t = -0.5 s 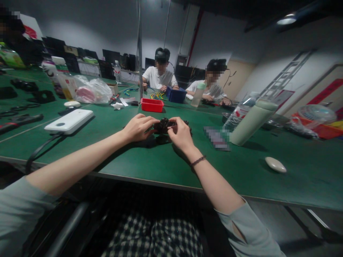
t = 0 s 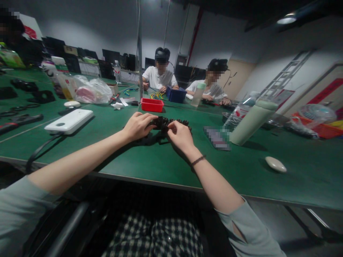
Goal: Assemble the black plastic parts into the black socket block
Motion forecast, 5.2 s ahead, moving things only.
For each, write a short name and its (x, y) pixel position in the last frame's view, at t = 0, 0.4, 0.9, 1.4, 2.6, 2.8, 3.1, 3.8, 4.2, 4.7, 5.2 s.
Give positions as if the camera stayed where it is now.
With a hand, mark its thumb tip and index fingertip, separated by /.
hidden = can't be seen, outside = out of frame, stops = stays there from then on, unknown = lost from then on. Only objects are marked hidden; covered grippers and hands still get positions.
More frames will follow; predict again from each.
right hand: (170, 130)/(167, 129) (169, 134)/(166, 132) (168, 135)/(166, 134) stops

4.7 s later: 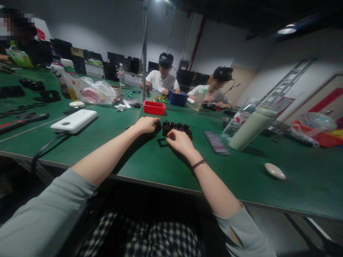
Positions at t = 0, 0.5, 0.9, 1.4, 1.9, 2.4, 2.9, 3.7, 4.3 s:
left hand: (154, 127)/(159, 119) (154, 127)/(159, 119) (155, 127)/(156, 119) (154, 128)/(154, 124) stops

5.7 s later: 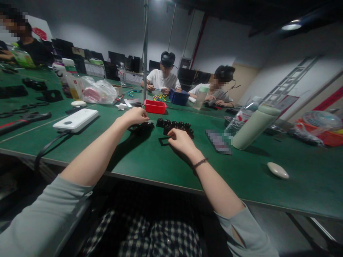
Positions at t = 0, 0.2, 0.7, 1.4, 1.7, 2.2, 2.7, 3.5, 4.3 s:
black square plastic frame: (164, 141) (164, 141) (164, 140) (164, 140) (163, 139) (164, 136) (165, 136) stops
left hand: (148, 119)/(146, 120) (150, 123)/(145, 123) (151, 125)/(145, 125) (153, 128)/(146, 127) (153, 129)/(145, 128) (151, 132)/(146, 127) (151, 131)/(146, 127) (152, 131)/(151, 125) (152, 130)/(152, 125)
right hand: (171, 140)/(167, 137) (170, 140)/(167, 137) (162, 141)/(165, 139) (159, 145)/(163, 138) (159, 144)/(163, 138) (159, 141)/(163, 135) (162, 140)/(163, 133) (163, 137)/(160, 130) (163, 135)/(162, 129)

